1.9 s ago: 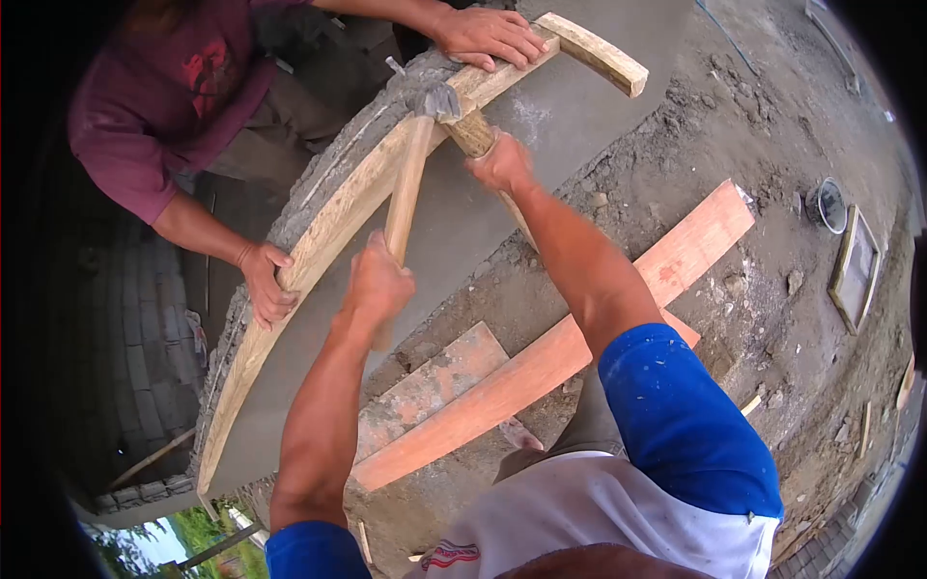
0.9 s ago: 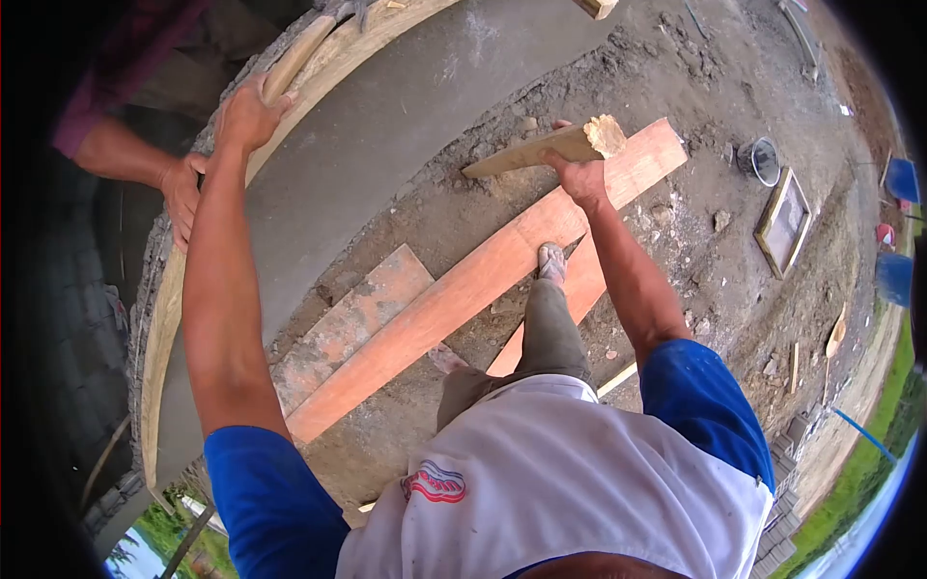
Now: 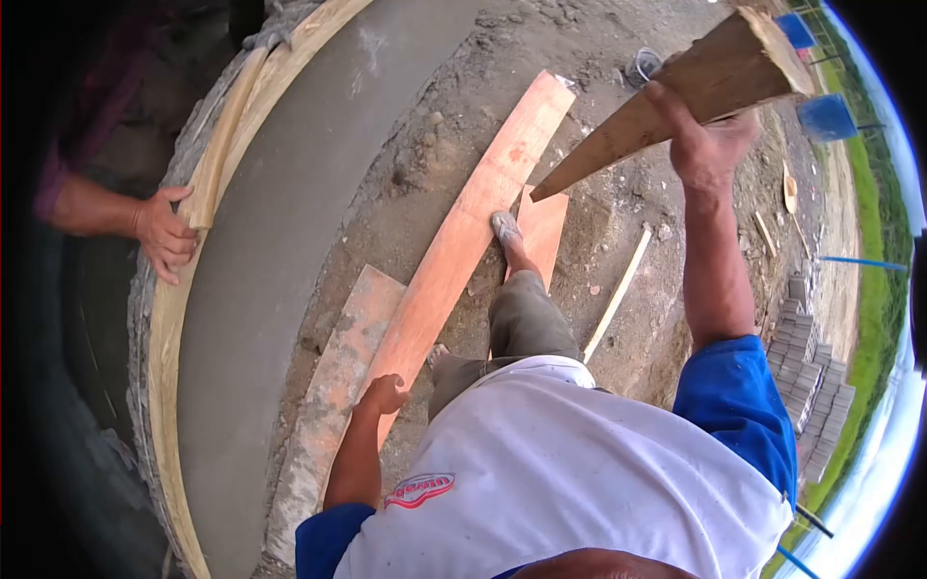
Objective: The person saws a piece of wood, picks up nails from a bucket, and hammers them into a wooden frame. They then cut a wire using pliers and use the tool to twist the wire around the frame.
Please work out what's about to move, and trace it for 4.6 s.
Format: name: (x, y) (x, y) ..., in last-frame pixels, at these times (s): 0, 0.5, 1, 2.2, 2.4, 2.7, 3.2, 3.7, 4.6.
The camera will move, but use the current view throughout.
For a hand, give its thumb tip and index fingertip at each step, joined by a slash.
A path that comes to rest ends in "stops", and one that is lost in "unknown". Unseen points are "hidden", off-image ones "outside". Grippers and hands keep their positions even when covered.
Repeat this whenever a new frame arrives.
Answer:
long wooden stake: (659, 113) (716, 239) (774, 251) (755, 363) (778, 366) (805, 384) (817, 409) (820, 409) (822, 388)
left hand: (408, 394)/(398, 380) (439, 353)/(426, 334) (594, 299)/(579, 286) (718, 243)/(711, 234) (747, 246)/(742, 240) (810, 302)/(808, 298) (827, 371)/(825, 367) (827, 376)/(828, 378) (839, 366)/(838, 363)
right hand: (648, 85)/(671, 58) (719, 211)/(731, 182) (760, 252)/(762, 247) (753, 364)/(757, 364) (777, 366)/(780, 368) (806, 384)/(803, 391) (817, 409)/(815, 414) (822, 411)/(819, 414) (822, 388)/(823, 386)

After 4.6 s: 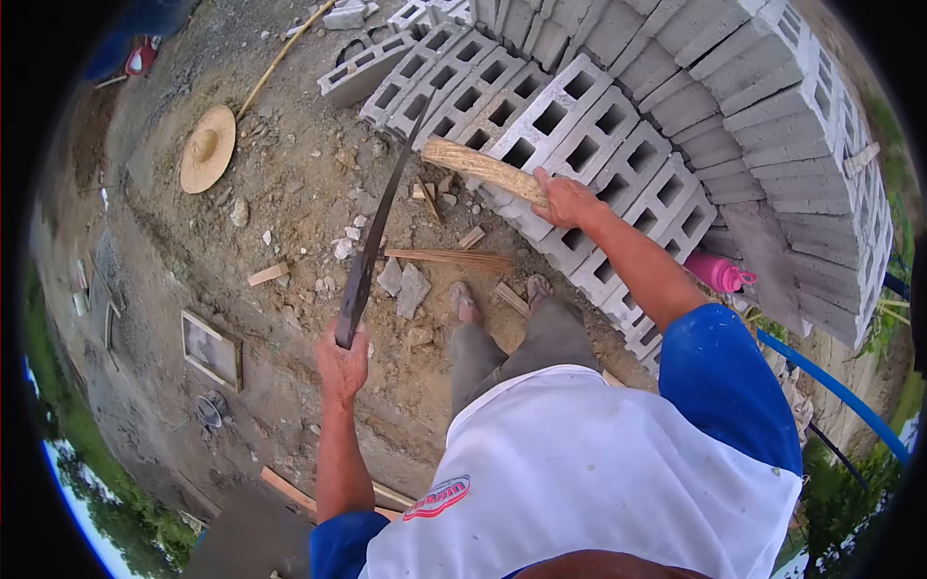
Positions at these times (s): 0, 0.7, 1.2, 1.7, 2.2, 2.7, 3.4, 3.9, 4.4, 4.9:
long wooden stake: (547, 197) (569, 203) (568, 196) (567, 194) (567, 193) (563, 191) (560, 185) (562, 185) (558, 183) (553, 181)
hand saw with dark handle: (377, 234) (360, 217) (394, 115) (403, 115) (394, 126) (384, 154) (386, 205) (394, 183) (398, 151) (399, 144)
left hand: (359, 328)/(352, 320) (384, 303)/(373, 270) (419, 199)/(416, 174) (419, 207)/(416, 188) (413, 216)/(410, 194) (400, 250)/(396, 221) (377, 307)/(373, 276) (382, 293)/(378, 264) (396, 255)/(392, 226) (398, 250)/(394, 224)
right hand: (540, 212)/(543, 181) (465, 139)/(481, 151) (459, 137)/(476, 151) (462, 131)/(479, 145) (462, 129)/(480, 143) (460, 135)/(476, 148) stops

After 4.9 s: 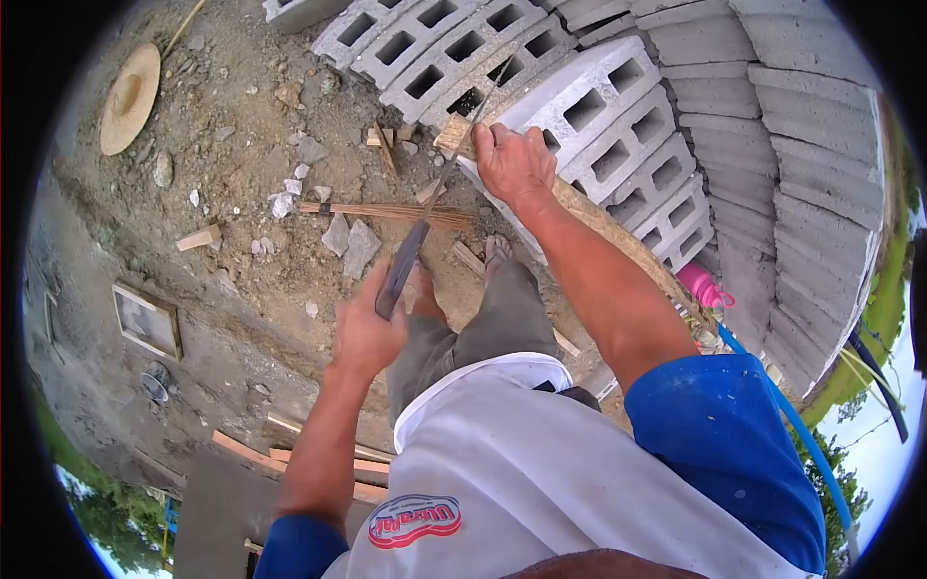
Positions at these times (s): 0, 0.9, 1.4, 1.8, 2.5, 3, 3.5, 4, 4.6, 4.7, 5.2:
long wooden stake: (594, 217) (596, 217) (598, 220) (606, 221) (589, 214) (597, 218) (593, 215) (571, 200) stops
hand saw with dark handle: (435, 198) (407, 262) (424, 220) (406, 275) (474, 121) (477, 116) (468, 135) (445, 169) (404, 267) (415, 239) (416, 241)
left hand: (397, 307)/(388, 266) (379, 365)/(367, 323) (390, 329)/(385, 287) (374, 386)/(363, 339) (434, 223)/(423, 181) (430, 229)/(420, 186) (431, 233)/(424, 198) (406, 267)/(400, 228) (369, 392)/(356, 344) (383, 333)/(373, 290) (379, 365)/(371, 323)

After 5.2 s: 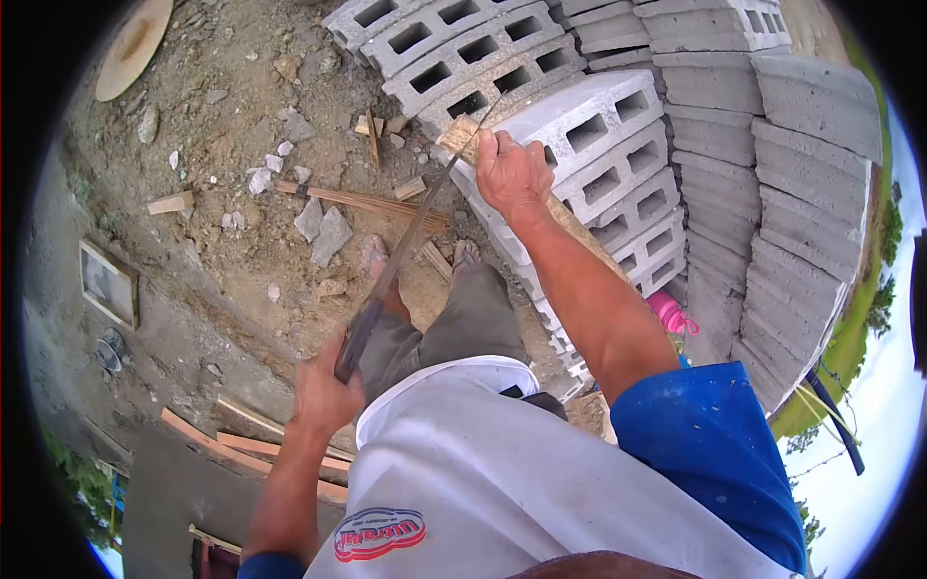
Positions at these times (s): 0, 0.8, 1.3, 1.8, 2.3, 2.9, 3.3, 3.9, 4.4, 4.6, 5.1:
long wooden stake: (569, 221) (567, 222) (569, 224) (568, 222) (569, 224) (564, 224) (596, 260) (678, 383) (639, 319) (556, 326) (304, 456)
hand saw with dark handle: (407, 239) (432, 201) (402, 235) (395, 254) (401, 252) (414, 231) (336, 222) (517, 145) (554, 132) (554, 132) hidden
left hand: (355, 362)/(350, 317) (404, 327)/(376, 278) (370, 351)/(354, 323) (358, 359)/(350, 328) (352, 372)/(339, 337) (355, 348)/(344, 318) (334, 333)/(320, 299) (550, 315)/(550, 283) (435, 395)/(421, 381) (381, 444)/(377, 440) (450, 477)/(450, 473)
right hand: (485, 135)/(495, 147) (485, 135)/(496, 143) (486, 135)/(496, 147) (485, 135)/(496, 147) (484, 137)/(496, 146) (484, 134)/(497, 145) (477, 152)/(500, 146) (670, 347)/(725, 290) (597, 256)/(620, 215) (460, 311)/(477, 274) (268, 468)/(255, 445)

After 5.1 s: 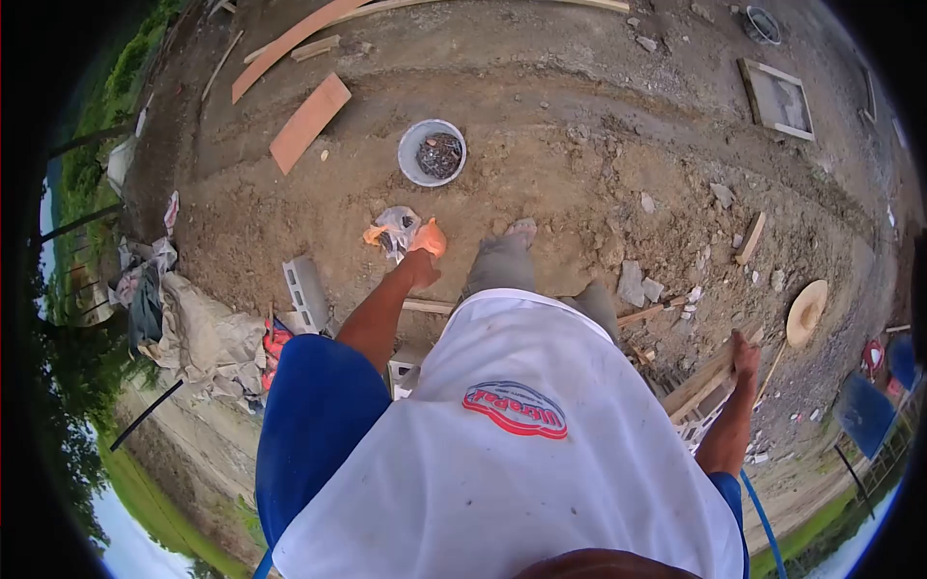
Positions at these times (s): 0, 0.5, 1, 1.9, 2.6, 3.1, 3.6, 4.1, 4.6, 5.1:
long wooden stake: (707, 379) (750, 174) outside (616, 5) (632, 15) (622, 16) (631, 11) (627, 9) outside outside
left hand: (438, 275)/(429, 265) (441, 239)/(429, 232) (511, 171)/(500, 171) (448, 168)/(449, 171) (427, 143)/(427, 141) (434, 159)/(435, 160) (424, 134)/(423, 139) (408, 152)/(412, 151) (390, 72)/(395, 76) outside
right hand: (735, 332)/(737, 339) (735, 100)/(761, 94) outside outside outside outside outside outside outside outside

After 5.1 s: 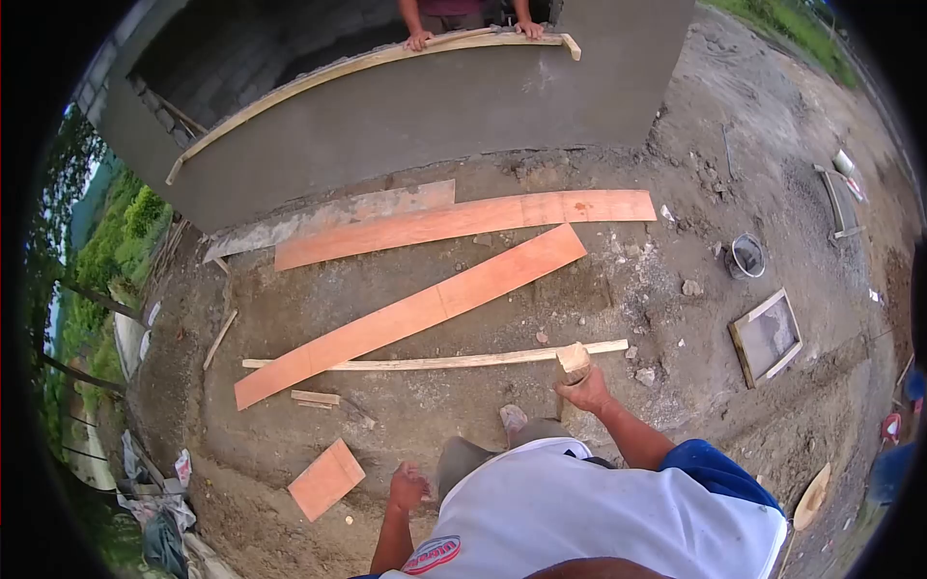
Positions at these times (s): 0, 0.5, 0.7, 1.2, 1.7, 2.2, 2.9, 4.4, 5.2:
long wooden stake: (574, 373) (595, 241) (579, 126) (507, 42) (511, 71) (506, 63) (509, 45) (512, 55) (513, 54)
claw hammer with wooden handle: (466, 33) (466, 33) (466, 33) (466, 33) (466, 33) (466, 33) (466, 33) (483, 1) (484, 39)
small bunch of nails: hidden hidden hidden hidden hidden (411, 113) (499, 44) (503, 46) (516, 56)
left hand: (420, 477)/(421, 471) (389, 350)/(390, 356) (398, 320)/(398, 325) (411, 256)/(412, 259) (413, 194)/(413, 196) (414, 112)/(415, 114) (497, 39)/(495, 40) (482, 7)/(481, 6) (480, 41)/(478, 37)
right hand: (557, 382)/(566, 356) (593, 215)/(610, 193) (578, 88)/(599, 75) (508, 18)/(514, 10) (505, 62)/(513, 60) (501, 56)/(518, 54) (498, 46)/(501, 48) (502, 48)/(505, 50) (513, 56)/(514, 58)

